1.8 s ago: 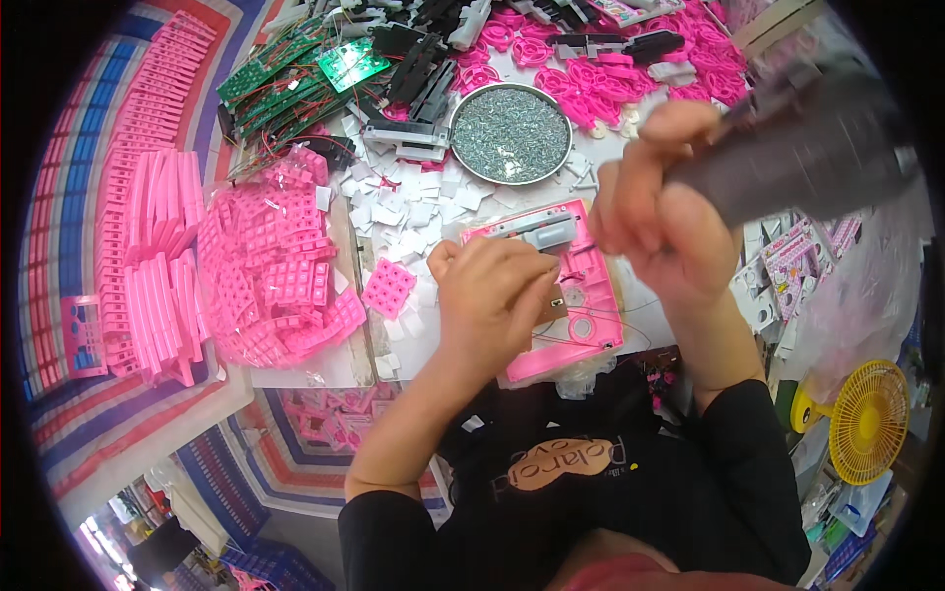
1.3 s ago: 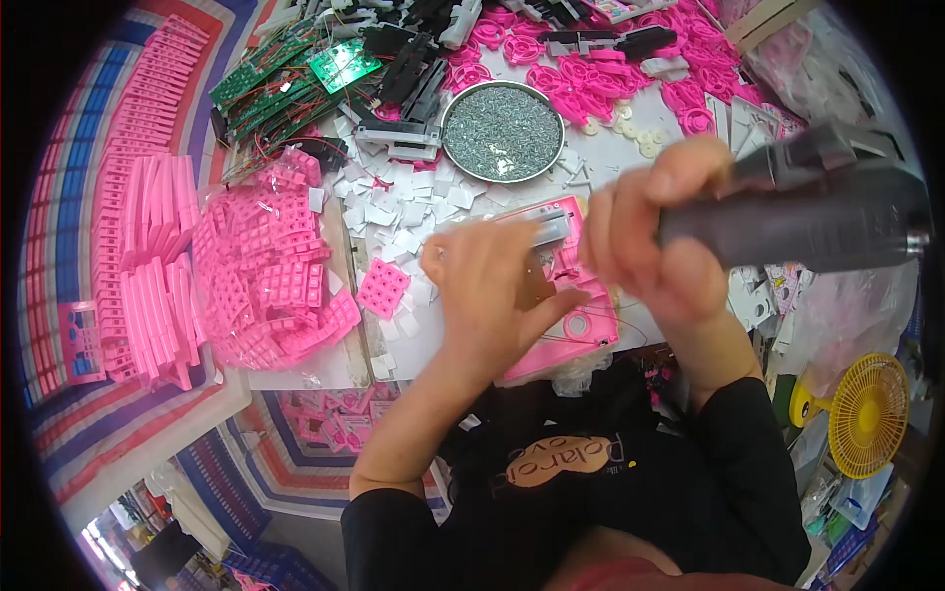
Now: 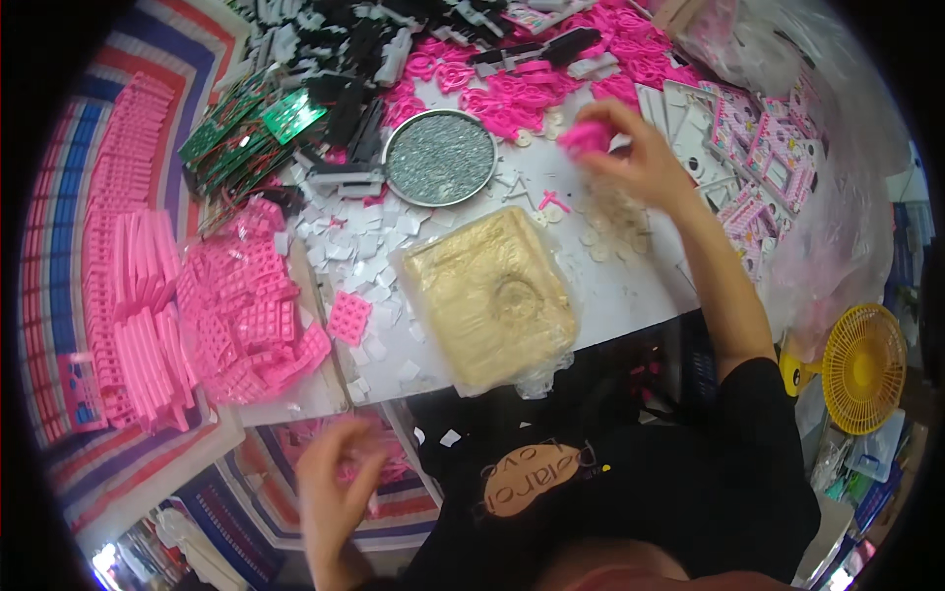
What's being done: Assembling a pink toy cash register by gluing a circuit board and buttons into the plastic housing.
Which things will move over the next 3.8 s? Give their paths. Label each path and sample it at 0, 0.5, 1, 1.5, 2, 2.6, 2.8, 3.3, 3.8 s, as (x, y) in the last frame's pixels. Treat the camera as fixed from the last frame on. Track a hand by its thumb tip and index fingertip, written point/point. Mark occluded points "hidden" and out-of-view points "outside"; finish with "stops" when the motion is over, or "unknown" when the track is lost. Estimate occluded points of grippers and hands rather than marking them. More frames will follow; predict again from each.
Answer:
magenta plastic knob: (585, 139) (517, 301) (526, 298) (525, 301) (510, 301) stops
pink plastic housing panel: hidden hidden hidden (119, 278) (373, 208) (463, 298) (473, 295) (487, 268) (432, 252)
Hello Kitty printed faceplate: hidden hidden hidden hidden hidden (766, 150) (757, 145) (617, 248) (419, 287)
left hand: (380, 454)/(365, 418) (505, 317)/(489, 289) (498, 393)/(497, 336) (127, 295)/(110, 296) (405, 339)/(377, 313) (424, 335)/(404, 280) (433, 335)/(411, 284) (472, 323)/(475, 286) (398, 302)/(323, 271)
right hand: (584, 160)/(581, 127) (527, 294)/(528, 277) (523, 285)/(517, 273) (521, 279)/(522, 273) (469, 276)/(440, 216) (733, 152)/(739, 113) (766, 148)/(771, 102) (694, 181)/(678, 134) (477, 297)/(470, 232)

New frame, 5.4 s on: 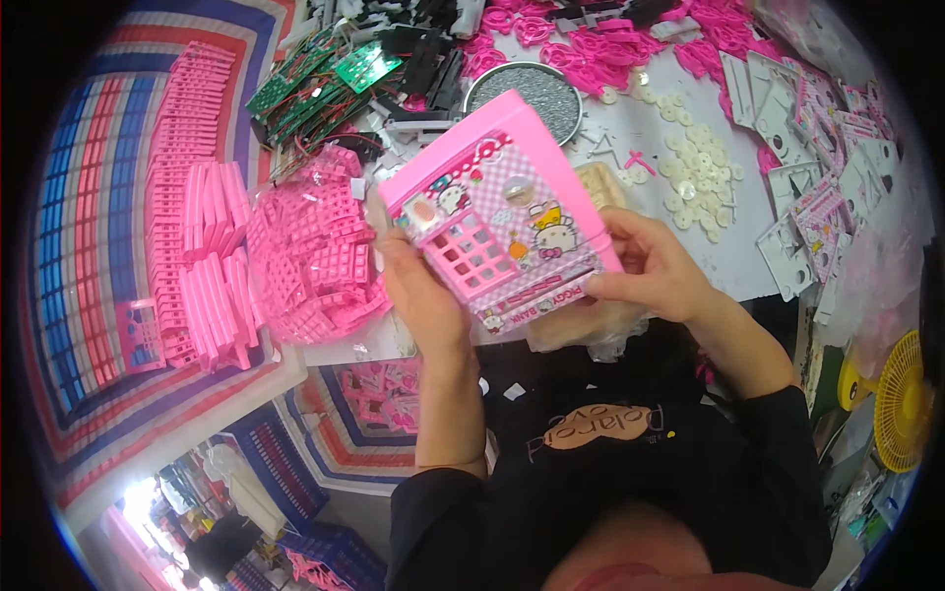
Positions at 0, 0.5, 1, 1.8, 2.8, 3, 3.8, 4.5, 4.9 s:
pink plastic housing panel: (499, 211) (520, 179) (599, 257) (569, 246) stops
Hello Kitty printed faceplate: (499, 233) (519, 202) (570, 206) (552, 212) stops
small white plastic disc: hidden hidden hidden (611, 93) (573, 255) (584, 251) (592, 255) stops
left hand: (394, 236)/(424, 218) (421, 234)/(462, 248) (507, 242)/(509, 218) (576, 310)/(586, 272) (564, 252)/(578, 273) (574, 267)/(588, 262) (559, 297)/(579, 268) (543, 110)/(535, 104) (533, 91)/(525, 94)
right hand: (588, 291)/(562, 234) (596, 261)/(578, 213) (631, 214)/(606, 173) (618, 108)/(625, 93) (590, 252)/(589, 246) (593, 248)/(584, 233) (604, 253)/(604, 243) (611, 251)/(615, 232) outside

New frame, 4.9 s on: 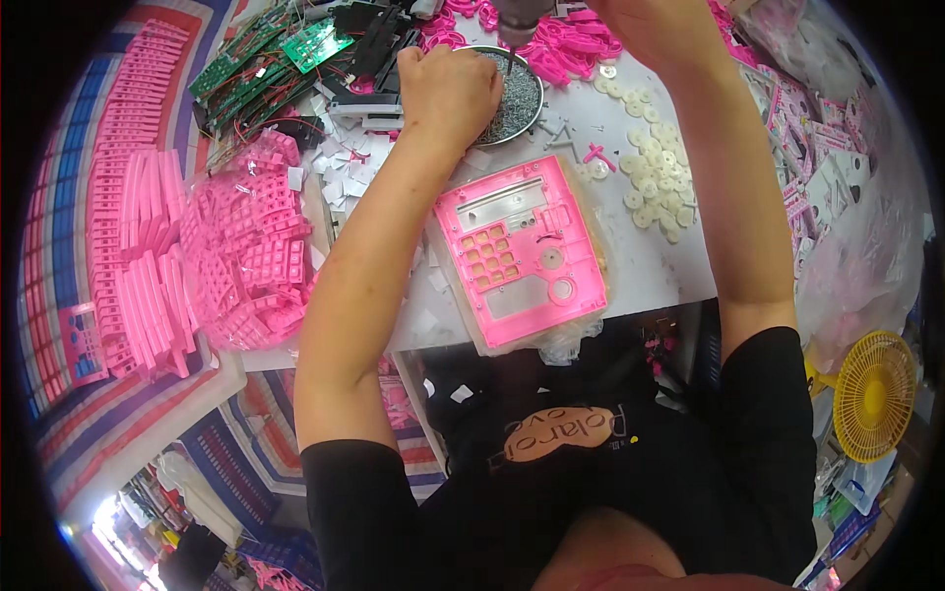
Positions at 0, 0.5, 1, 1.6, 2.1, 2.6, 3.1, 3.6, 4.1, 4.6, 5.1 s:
gray electric screwdriver: (520, 12) (800, 142) (783, 264) (679, 260) (730, 66) (716, 40) (702, 17) outside stops
pink button keypad: (364, 260) (364, 260) (364, 260) (364, 260) (354, 253) (484, 329) (487, 259) hidden hidden hidden hidden
green and brown circuit board with wires: hidden hidden hidden hidden hidden hidden hidden hidden (236, 65) (159, 48) (197, 45)
left hand: (492, 77)/(483, 80) (552, 203)/(545, 200) (556, 279)/(552, 267) (555, 289)/(549, 278) (358, 263)/(350, 257) (456, 309)/(476, 307) (489, 305)/(490, 279) (372, 249)/(362, 227) (201, 81)/(199, 102) (129, 56)/(131, 62) (155, 68)/(152, 68)
right hand: outside (681, 159)/(635, 81) (640, 301)/(620, 231) (546, 273)/(559, 247) (635, 116)/(623, 41) (515, 338)/(505, 331) (497, 239)/(496, 218) (516, 354)/(481, 256) (513, 351)/(478, 257) (510, 347)/(473, 265) (515, 330)/(475, 265)

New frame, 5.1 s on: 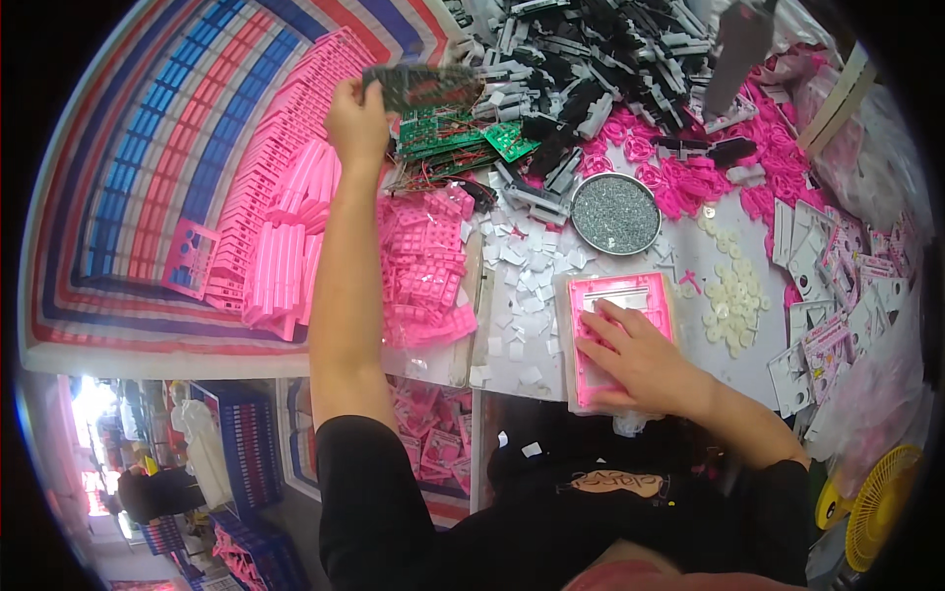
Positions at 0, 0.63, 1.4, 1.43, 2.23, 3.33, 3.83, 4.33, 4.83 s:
green and brown circuit board with wires: (413, 87) (415, 104) (550, 311) (551, 312) (532, 311) (612, 382) (621, 409) (606, 339) (604, 334)
left hand: (376, 85)/(370, 83) (408, 132)/(413, 105) (549, 336)/(555, 307) (550, 336)/(555, 308) (537, 331)/(540, 306) (607, 402)/(628, 388) (602, 429)/(622, 412) (573, 442)/(581, 395) (593, 395)/(594, 361)
right hand: (598, 402)/(584, 342) (603, 349)/(583, 302) (622, 292)/(607, 290) (611, 296)/(601, 293) (612, 286)/(595, 272) (665, 389)/(659, 384) (640, 409)/(617, 377) (617, 336)/(602, 309) (622, 354)/(620, 304)

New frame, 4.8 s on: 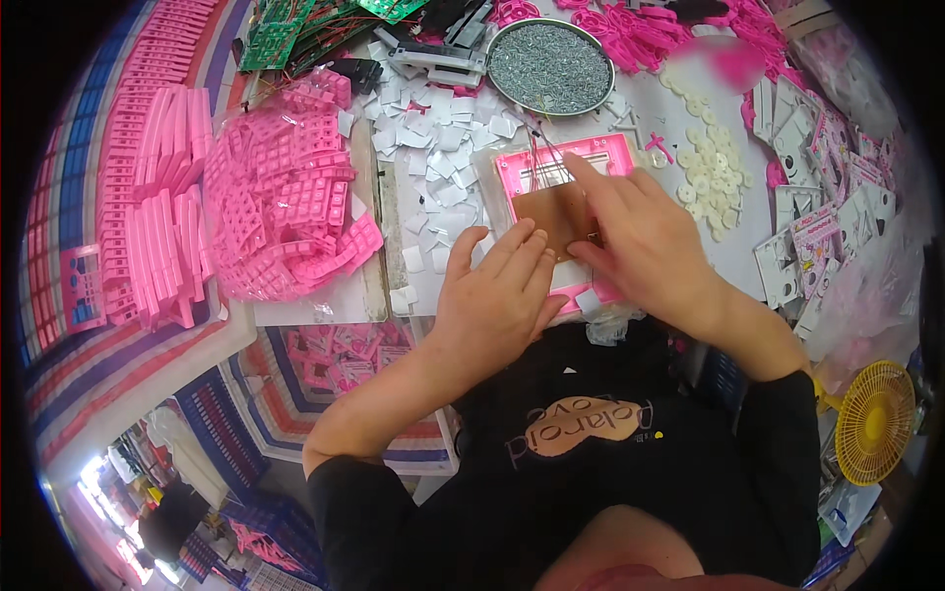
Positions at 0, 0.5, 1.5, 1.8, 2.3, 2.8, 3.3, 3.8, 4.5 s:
gray electric screwdriver: hidden hidden hidden hidden hidden (787, 177) (739, 182) (731, 171) (813, 227)
left hand: (554, 299)/(549, 257) (545, 295)/(549, 253) (557, 161)/(544, 155) (556, 256)/(552, 248) (547, 250)/(544, 245) (550, 253)/(550, 242) (550, 256)/(546, 248) (559, 259)/(545, 259) (565, 250)/(564, 246)
right hand: (586, 246)/(576, 180) (586, 272)/(566, 219) (584, 270)/(565, 221) (750, 69)/(744, 31) unknown

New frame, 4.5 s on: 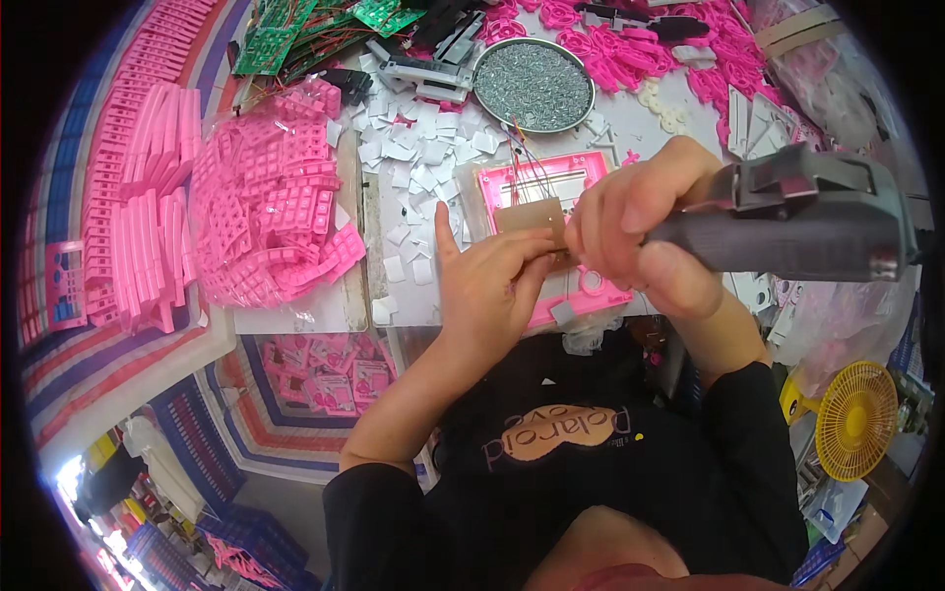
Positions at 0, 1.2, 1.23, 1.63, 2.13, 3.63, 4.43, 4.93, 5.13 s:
gray electric screwdriver: (780, 229) (691, 286) (690, 283) (753, 243) (664, 165) hidden (591, 64) (591, 64) hidden
left hand: (544, 261)/(543, 256) (535, 124)/(522, 127) (535, 147)/(519, 147) (535, 281)/(530, 275) (533, 337)/(508, 336) (531, 303)/(532, 290) (531, 296)/(530, 284) (530, 299)/(525, 290) (532, 301)/(527, 293)
right hand: (643, 257)/(642, 198) (545, 294)/(557, 277) (544, 294)/(554, 276) (612, 292)/(606, 232) (497, 220)/(519, 189) (551, 294)/(553, 278) (556, 286)/(561, 274) stops

